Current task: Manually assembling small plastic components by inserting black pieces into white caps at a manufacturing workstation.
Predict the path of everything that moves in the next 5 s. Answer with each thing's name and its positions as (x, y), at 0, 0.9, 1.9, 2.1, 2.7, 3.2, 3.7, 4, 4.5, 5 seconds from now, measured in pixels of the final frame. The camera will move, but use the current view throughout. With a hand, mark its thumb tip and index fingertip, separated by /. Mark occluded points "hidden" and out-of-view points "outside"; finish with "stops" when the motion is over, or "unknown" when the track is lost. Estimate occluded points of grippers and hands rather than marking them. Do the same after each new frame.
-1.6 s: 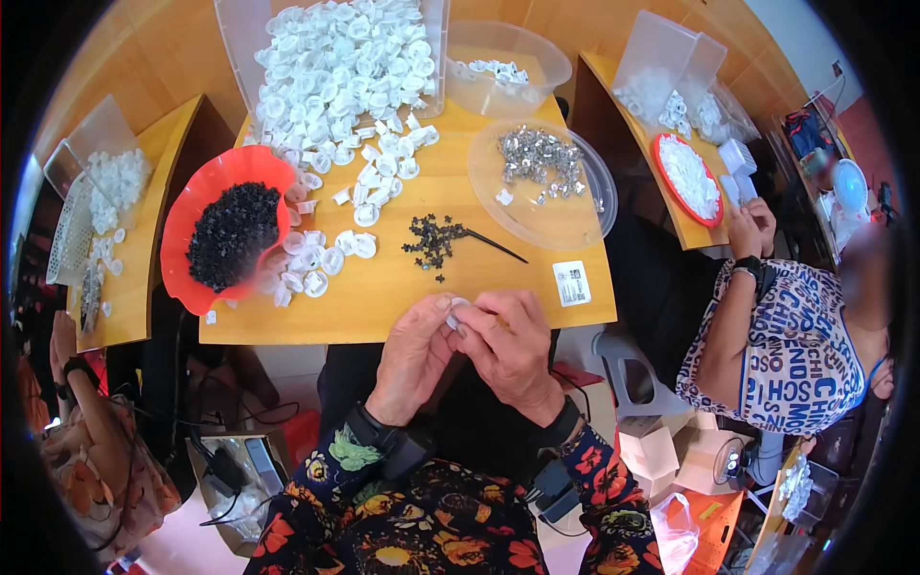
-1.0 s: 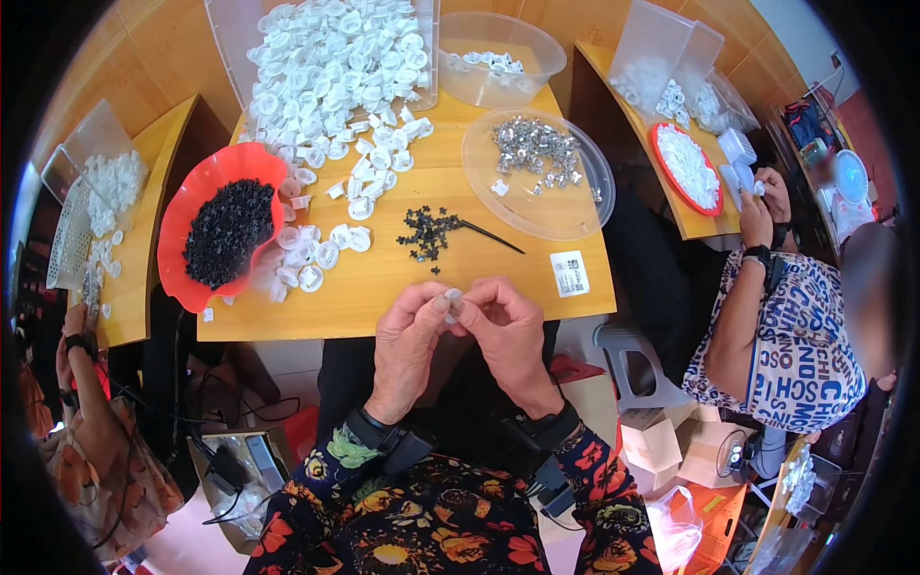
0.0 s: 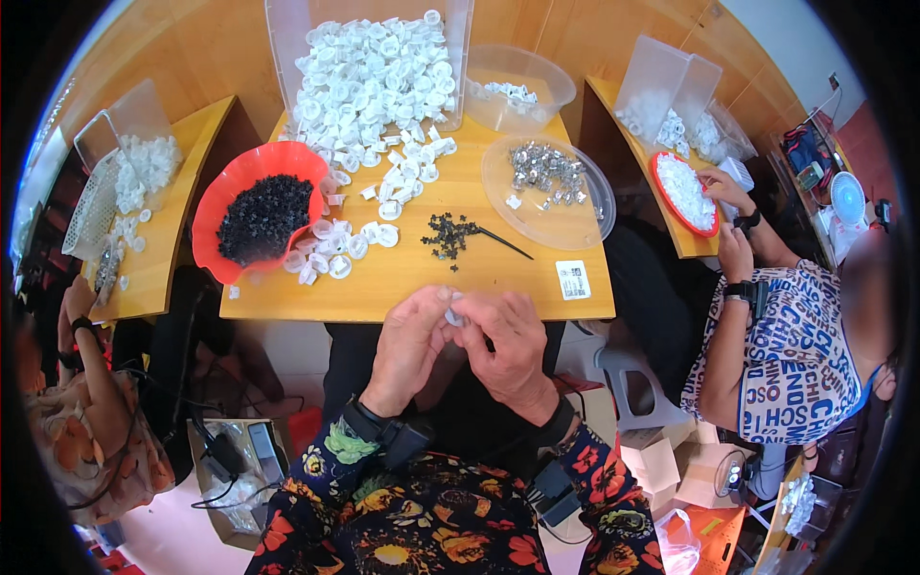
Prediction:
white round plastic cap: (454, 310) (450, 311) (458, 296) (458, 301) (450, 303) (447, 302) (448, 301) (454, 294) stops
small black plastic piece: hidden hidden hidden hidden hidden (481, 271) (482, 272) (482, 272) (459, 281) (460, 283)
right hand: (470, 316)/(463, 303) (465, 322)/(458, 299) (469, 290)/(475, 301) (486, 278)/(491, 281) (487, 264)/(482, 259) (496, 272)/(491, 264) (492, 277)/(488, 270) (489, 272)/(488, 256) (473, 286)/(472, 273) (473, 290)/(470, 280)

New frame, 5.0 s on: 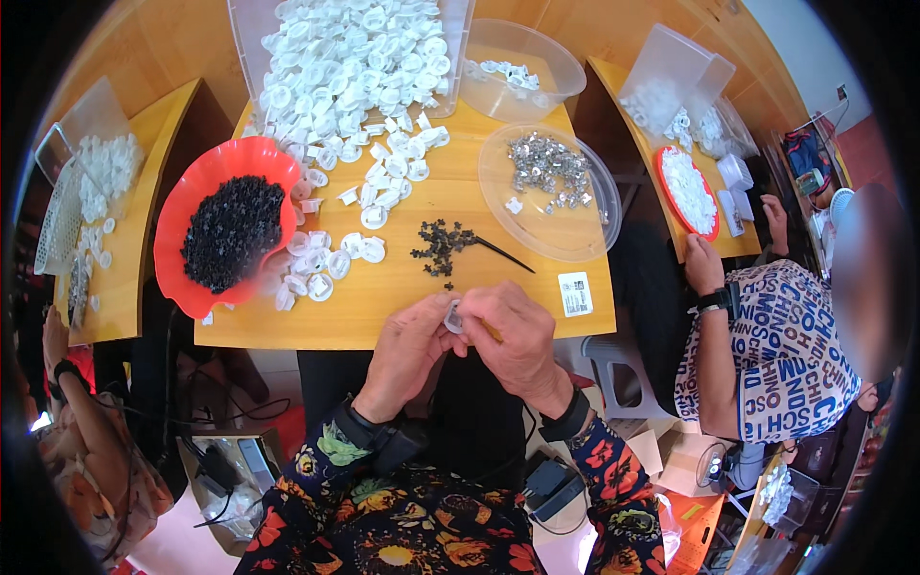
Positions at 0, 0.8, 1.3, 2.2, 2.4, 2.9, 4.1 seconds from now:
white round plastic cap: (456, 316) (455, 312) (457, 312) (464, 320) (465, 321) (462, 318) (494, 225)
small black plastic piece: (458, 306) (458, 305) (460, 305) (464, 317) (466, 319) (464, 315) (500, 225)
left hand: (437, 296)/(469, 305) (440, 290)/(470, 301) (437, 291)/(468, 302) (448, 300)/(474, 311) (454, 303)/(478, 314) (449, 302)/(475, 309) (435, 296)/(458, 288)
right hand: (473, 314)/(470, 306) (471, 324)/(466, 298) (477, 320)/(470, 294) (469, 337)/(475, 306) (470, 340)/(481, 310) (477, 309)/(480, 301) (487, 235)/(490, 206)

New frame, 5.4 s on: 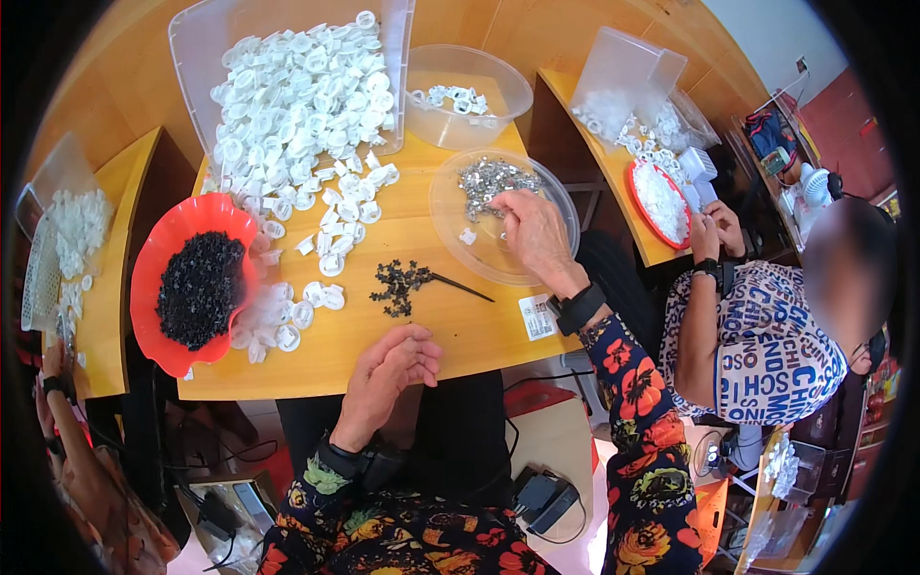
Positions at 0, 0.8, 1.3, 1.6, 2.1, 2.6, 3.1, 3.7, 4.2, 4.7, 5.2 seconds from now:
small silver metal clip: hidden (510, 217) (419, 318) (425, 320) (425, 320) (429, 322) (421, 338) (419, 338) (418, 343) (412, 336) (402, 340)
small silver metal clip: hidden hidden hidden hidden hidden (438, 322) (434, 331) (453, 311) (476, 249) stops
left hand: (409, 342)/(429, 335) (409, 343)/(430, 338) (410, 324)/(419, 314) (416, 326)/(424, 321) (414, 324)/(426, 324) (419, 323)/(431, 320) (417, 325)/(425, 328) (416, 323)/(424, 317) (415, 326)/(423, 323) (405, 324)/(410, 316) (393, 326)/(404, 322)
right hand: (504, 211)/(494, 206) (506, 227)/(501, 226) (433, 322)/(428, 321) (436, 323)/(432, 323) (437, 323)/(432, 325) (442, 323)/(437, 326) (439, 329)/(438, 333) (458, 307)/(456, 313) (490, 246)/(494, 246) (422, 342)/(426, 334) (408, 343)/(413, 338)

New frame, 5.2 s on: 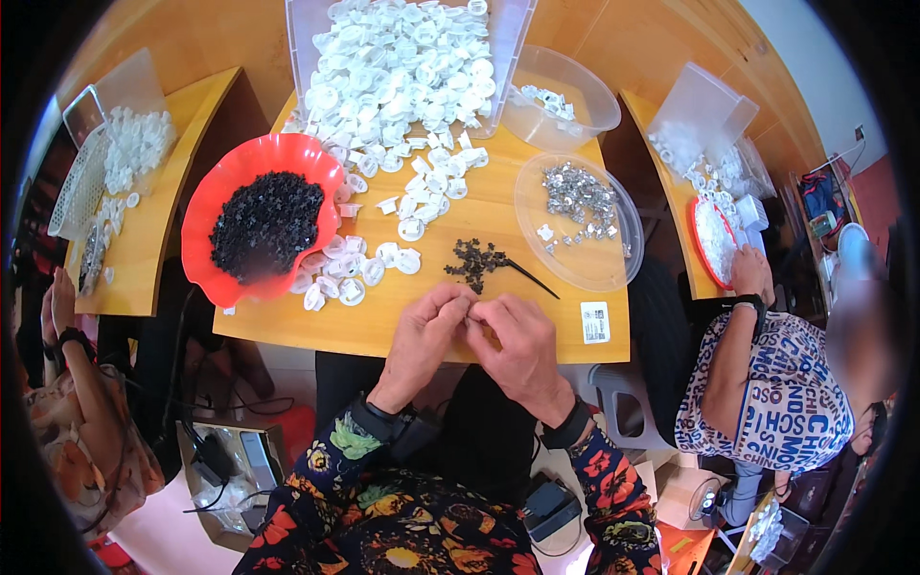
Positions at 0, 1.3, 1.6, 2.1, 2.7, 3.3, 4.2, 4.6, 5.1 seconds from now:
white round plastic cap: (407, 260) (432, 282) (463, 316) (462, 320) (465, 315) (469, 319) stops
small silver metal clip: (469, 316) hidden hidden hidden (492, 307) hidden hidden hidden (469, 321)
left hand: (461, 302)/(473, 300) (411, 303)/(430, 297) (444, 310)/(464, 302) (443, 310)/(464, 304) (443, 301)/(463, 300) (450, 305)/(468, 306) (448, 308)/(466, 305) (454, 318)/(465, 312) (451, 311)/(463, 307)
right hand: (474, 320)/(483, 316) (447, 277)/(444, 269) (478, 311)/(478, 315) (525, 322)/(526, 328) (507, 312)/(507, 304) (480, 335)/(481, 327) (474, 338)/(473, 323) (471, 328)/(478, 321) (476, 327)/(478, 317)

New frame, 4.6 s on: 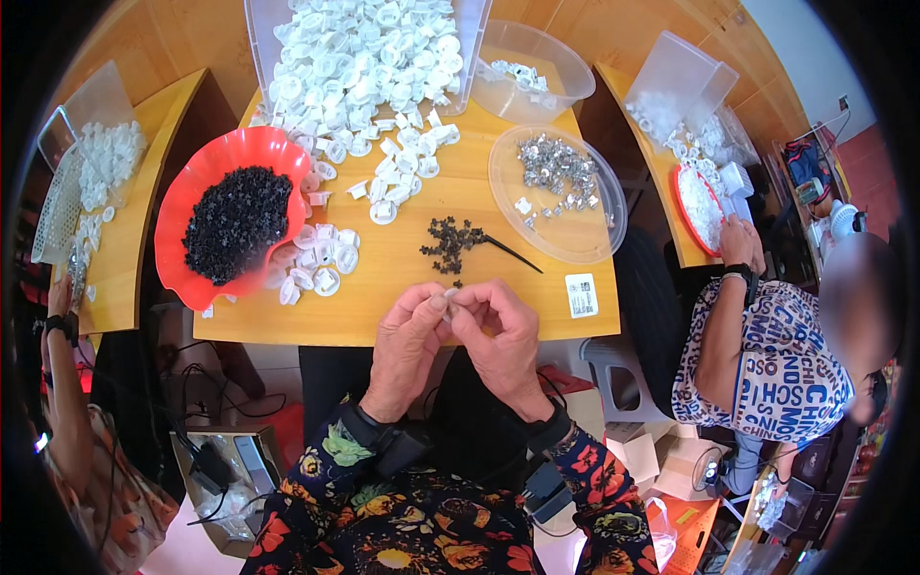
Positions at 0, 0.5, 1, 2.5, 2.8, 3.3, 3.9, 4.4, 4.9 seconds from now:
small silver metal clip: hidden (449, 302) hidden (455, 319) (455, 321) (461, 318) (465, 311) (462, 311) (456, 310)
left hand: (432, 300)/(444, 294) (429, 293)/(442, 289) (434, 298)/(448, 292) (434, 294)/(461, 307) (440, 296)/(463, 308) (446, 293)/(468, 305) (449, 295)/(474, 305) (442, 295)/(471, 300) (437, 292)/(466, 294)
right hand: (452, 310)/(458, 302) (456, 308)/(458, 297) (456, 302)/(462, 298) (471, 316)/(470, 304) (475, 317)/(472, 309) (491, 309)/(481, 300) (483, 312)/(479, 293) (506, 293)/(499, 282) (498, 294)/(491, 283)

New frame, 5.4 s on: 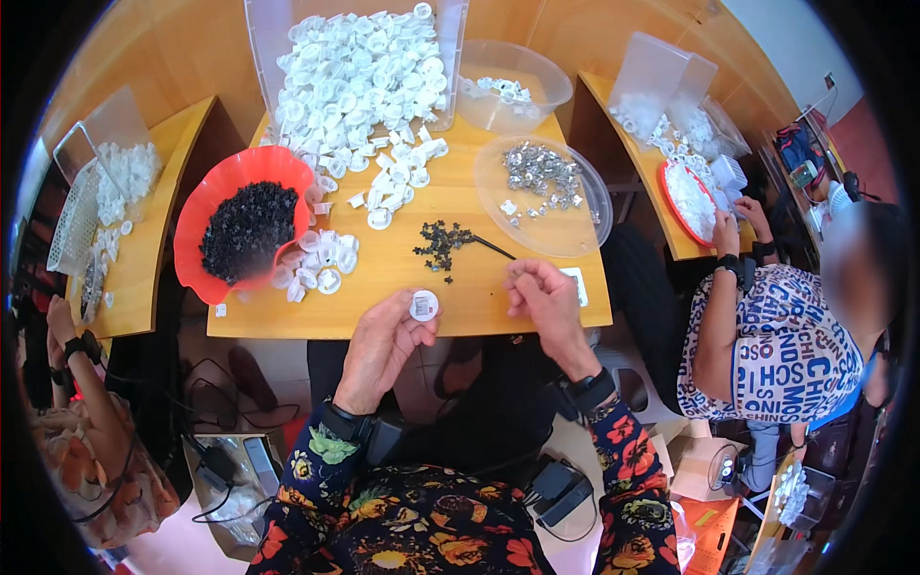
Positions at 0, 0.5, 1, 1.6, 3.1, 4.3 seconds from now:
white round plastic cap: (423, 305) (414, 303) (416, 303) (427, 303) (437, 312) (447, 319)
small black plastic piece: (447, 279) (447, 280) (449, 285) (451, 292) hidden (445, 314)
small silver metal clip: (421, 306) (413, 305) (415, 304) (425, 304) hidden (446, 321)
left hand: (405, 290)/(431, 298) (394, 290)/(422, 294) (395, 292)/(423, 296) (405, 290)/(431, 295) (420, 294)/(450, 298) (433, 307)/(459, 309)
right hand: (514, 277)/(506, 273) (461, 282)/(460, 276) (459, 300)/(461, 294) (460, 294)/(453, 287) (450, 306)/(451, 301) (466, 326)/(453, 302)

